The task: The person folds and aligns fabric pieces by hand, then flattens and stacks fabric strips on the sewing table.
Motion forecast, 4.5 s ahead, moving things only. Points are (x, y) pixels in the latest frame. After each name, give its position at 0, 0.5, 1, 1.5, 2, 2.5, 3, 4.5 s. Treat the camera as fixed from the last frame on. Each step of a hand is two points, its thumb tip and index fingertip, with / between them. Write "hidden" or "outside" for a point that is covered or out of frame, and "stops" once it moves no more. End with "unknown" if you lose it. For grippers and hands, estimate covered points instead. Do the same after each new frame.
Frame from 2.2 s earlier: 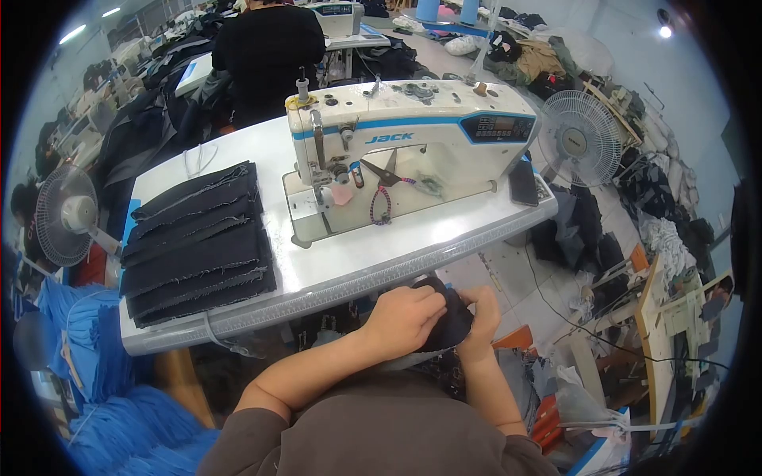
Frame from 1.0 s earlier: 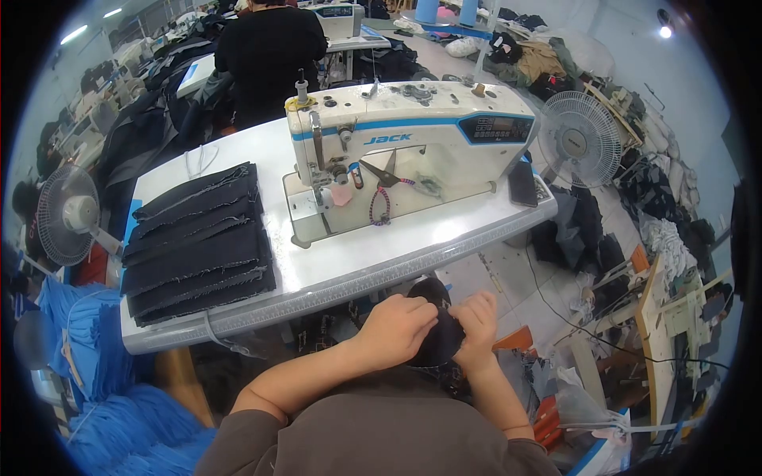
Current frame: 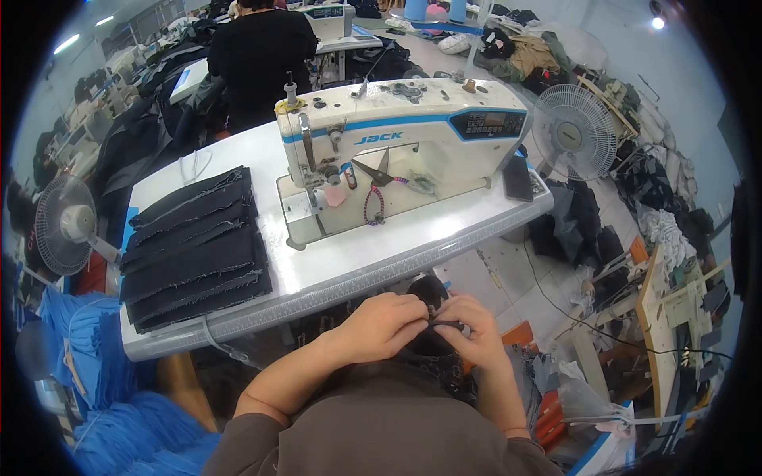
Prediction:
dark denim fabric strip: (431, 340) (425, 336) (386, 272) (447, 360) (427, 329) (412, 318) (442, 288) (442, 311)
left hand: (422, 328)/(421, 321) (426, 324)/(429, 318) (315, 234)/(322, 217) (437, 358)/(447, 331) (409, 300)/(418, 296) (399, 283)/(407, 277) (406, 293)/(399, 292) (438, 300)/(428, 299)
right hand: (440, 331)/(441, 322) (443, 322)/(443, 322) (438, 347)/(431, 339) (446, 345)/(450, 339) (447, 353)/(438, 346) (428, 379)/(414, 355) (481, 291)/(489, 274) (448, 304)/(451, 287)

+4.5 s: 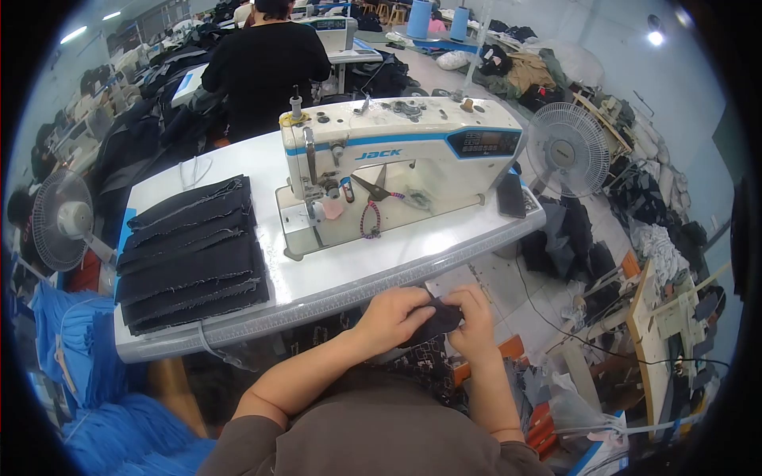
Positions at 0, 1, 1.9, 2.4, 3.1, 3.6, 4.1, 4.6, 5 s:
dark denim fabric strip: (436, 322) (439, 326) (438, 337) (437, 346) (440, 336) (434, 334) (435, 338) (422, 359) (416, 358)
left hand: (432, 312)/(422, 310) (434, 315)/(424, 316) (432, 328)/(423, 326) (431, 333)/(430, 327) (435, 321)/(428, 318) (432, 321)/(422, 321) (428, 330)/(420, 328) (421, 341)/(418, 335) (416, 339)/(416, 332)
right hand: (442, 316)/(444, 299) (436, 312)/(444, 299) (436, 326)/(439, 305) (440, 330)/(443, 317) (439, 321)/(447, 311) (434, 318)/(443, 311) (434, 324)/(443, 318) (428, 343)/(431, 335) (425, 347)/(427, 332)

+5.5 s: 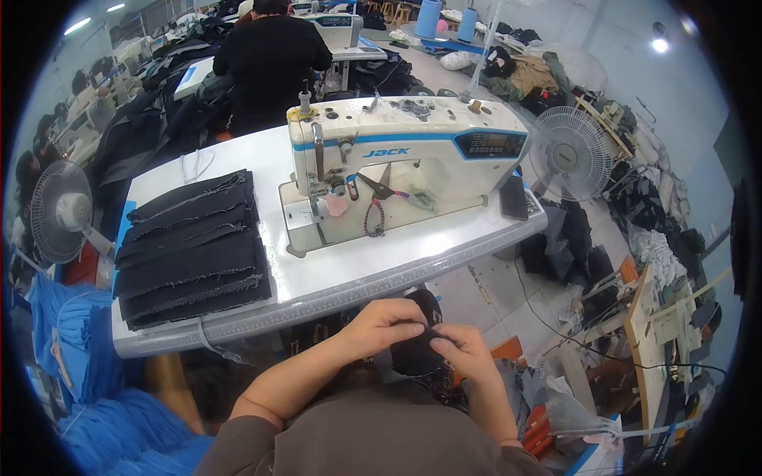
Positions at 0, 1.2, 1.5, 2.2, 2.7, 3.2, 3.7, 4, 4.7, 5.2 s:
dark denim fabric strip: (416, 353) (466, 357) (475, 371) (473, 333) (388, 261) (393, 259) stops
left hand: (420, 333)/(420, 329) (374, 360)/(391, 351) (401, 353)/(402, 365) (381, 328)/(386, 321) (314, 281)/(310, 265) (379, 311)/(383, 268) (383, 326)/(389, 279) (391, 307)/(381, 260) (386, 314)/(383, 265) (400, 301)/(395, 259)
right hand: (431, 342)/(428, 344) (560, 315)/(559, 305) (574, 323)/(571, 317) (590, 307)/(592, 295) (464, 230)/(475, 241) (458, 225)/(468, 231) (457, 226)/(467, 230) (457, 224)/(467, 228) (386, 281)/(387, 253) (401, 277)/(409, 248)

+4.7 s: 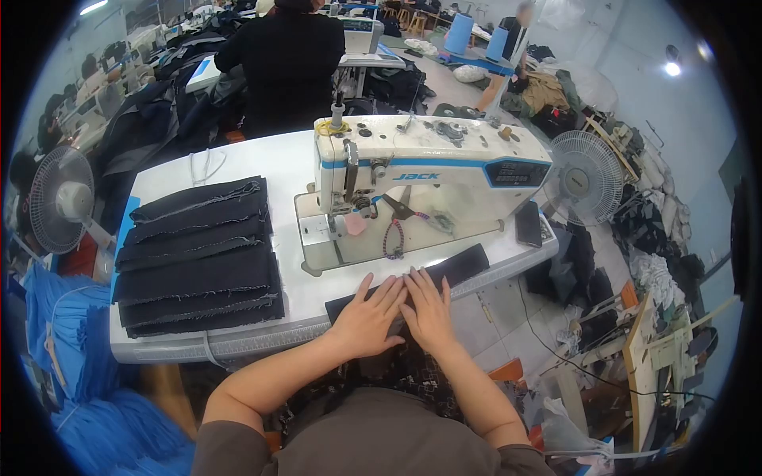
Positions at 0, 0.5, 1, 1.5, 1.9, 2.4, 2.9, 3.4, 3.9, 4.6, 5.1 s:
dark denim fabric strip: (412, 283) (412, 284) (409, 282) (414, 283) (415, 284) (417, 279) (396, 287) (187, 297) (191, 299) (200, 296) (200, 296)
left hand: (402, 339)/(402, 290) (416, 326)/(414, 284) (402, 332)/(402, 287) (402, 329)/(402, 286) (384, 332)/(384, 291) (348, 307)/(347, 280) (304, 321)/(295, 307) (100, 316)/(87, 304) (122, 305)/(99, 298) (140, 307)/(125, 292) (240, 350)/(240, 336)
right hand: (404, 306)/(407, 278) (418, 301)/(428, 273) (403, 306)/(408, 275) (443, 277)/(457, 255) (449, 275)/(459, 254) (479, 261)/(487, 243) (479, 265)/(476, 254) (273, 294)/(276, 276) (253, 315)/(243, 267) (264, 355)/(235, 332) outside

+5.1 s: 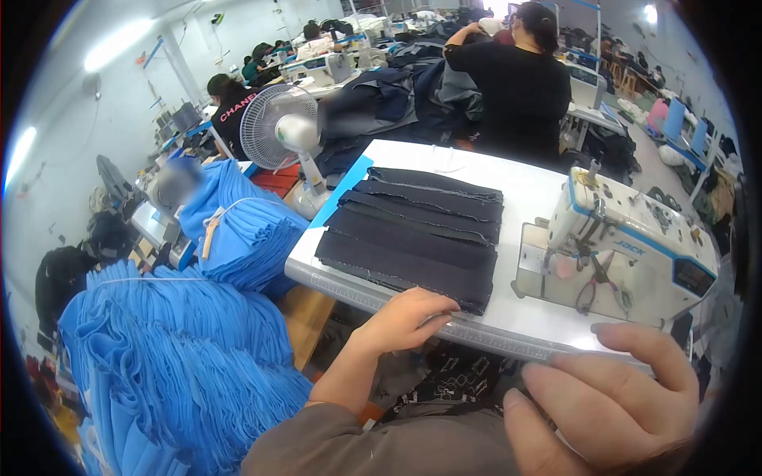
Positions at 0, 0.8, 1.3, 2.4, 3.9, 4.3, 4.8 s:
dark denim fabric strip: hidden hidden hidden outside (559, 441) (558, 447) (560, 449)
left hand: (449, 320)/(455, 310) (431, 317)/(428, 312) (468, 362)/(473, 355) (506, 386)/(512, 380) (542, 431)/(573, 418) (542, 439)/(562, 424) (545, 435)/(559, 430)
right hand: (547, 458)/(533, 425) (591, 419)/(609, 380) (630, 452)/(643, 436) outside (564, 441)/(582, 415) (568, 444)/(581, 420) (570, 442)/(573, 432)

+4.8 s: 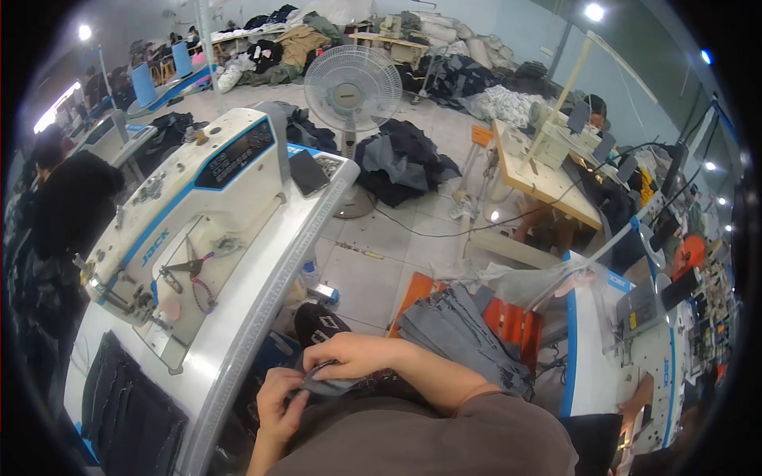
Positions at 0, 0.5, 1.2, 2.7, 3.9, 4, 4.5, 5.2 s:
dark denim fabric strip: (329, 382) (331, 388) (303, 378) (307, 356) (307, 362) (307, 363) (311, 368) (312, 376)
left hand: (307, 396)/(303, 384) (311, 398)/(306, 388) (281, 366)/(276, 356) (297, 354)/(293, 357) (293, 358)/(290, 361) (293, 358)/(292, 359) (297, 358)/(292, 361) (292, 368)/(292, 368)
right hand: (319, 377)/(312, 368) (318, 375)/(328, 372) (324, 404)/(316, 399) (303, 351)/(294, 335) (301, 354)/(299, 339) (300, 356)/(299, 341) (302, 360)/(294, 344) (309, 366)/(308, 350)

